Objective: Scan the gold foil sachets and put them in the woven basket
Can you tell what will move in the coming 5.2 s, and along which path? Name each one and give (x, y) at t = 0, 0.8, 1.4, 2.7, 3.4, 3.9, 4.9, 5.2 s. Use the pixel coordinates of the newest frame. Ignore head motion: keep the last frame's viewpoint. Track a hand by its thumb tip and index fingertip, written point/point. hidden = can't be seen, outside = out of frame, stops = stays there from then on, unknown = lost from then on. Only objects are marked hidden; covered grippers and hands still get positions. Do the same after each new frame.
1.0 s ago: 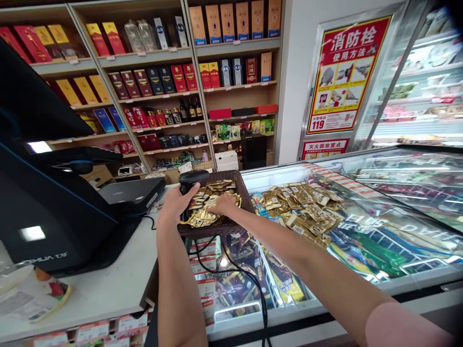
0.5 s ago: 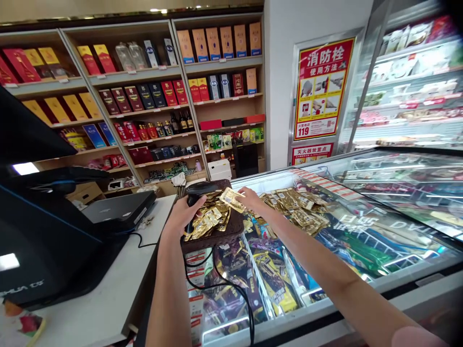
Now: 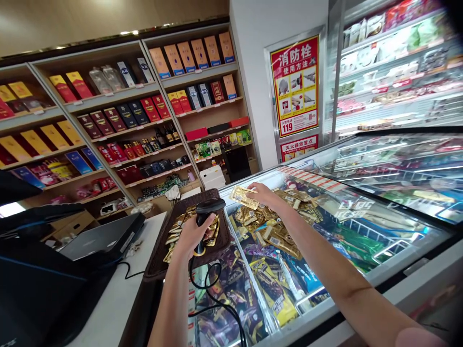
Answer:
black handheld barcode scanner: (207, 210) (210, 209) (178, 215) (196, 211) (227, 214) (229, 215) (138, 239) (139, 236)
gold foil sachet: (245, 198) (258, 191) hidden hidden hidden hidden hidden hidden
gold foil sachet: hidden hidden hidden (248, 200) (259, 205) (259, 206) hidden hidden
left hand: (217, 215)/(209, 224) (219, 217)/(212, 225) (189, 220)/(184, 227) (207, 216)/(202, 223) (235, 224)/(227, 230) (237, 225)/(229, 231) (154, 235)/(148, 245) (153, 236)/(149, 243)
right hand: (246, 195)/(247, 193) (260, 190)/(261, 188) (264, 197)/(263, 195) (242, 185)/(248, 184) (250, 194)/(254, 191) (252, 194)/(253, 193) (190, 246)/(193, 242) (182, 250)/(182, 251)

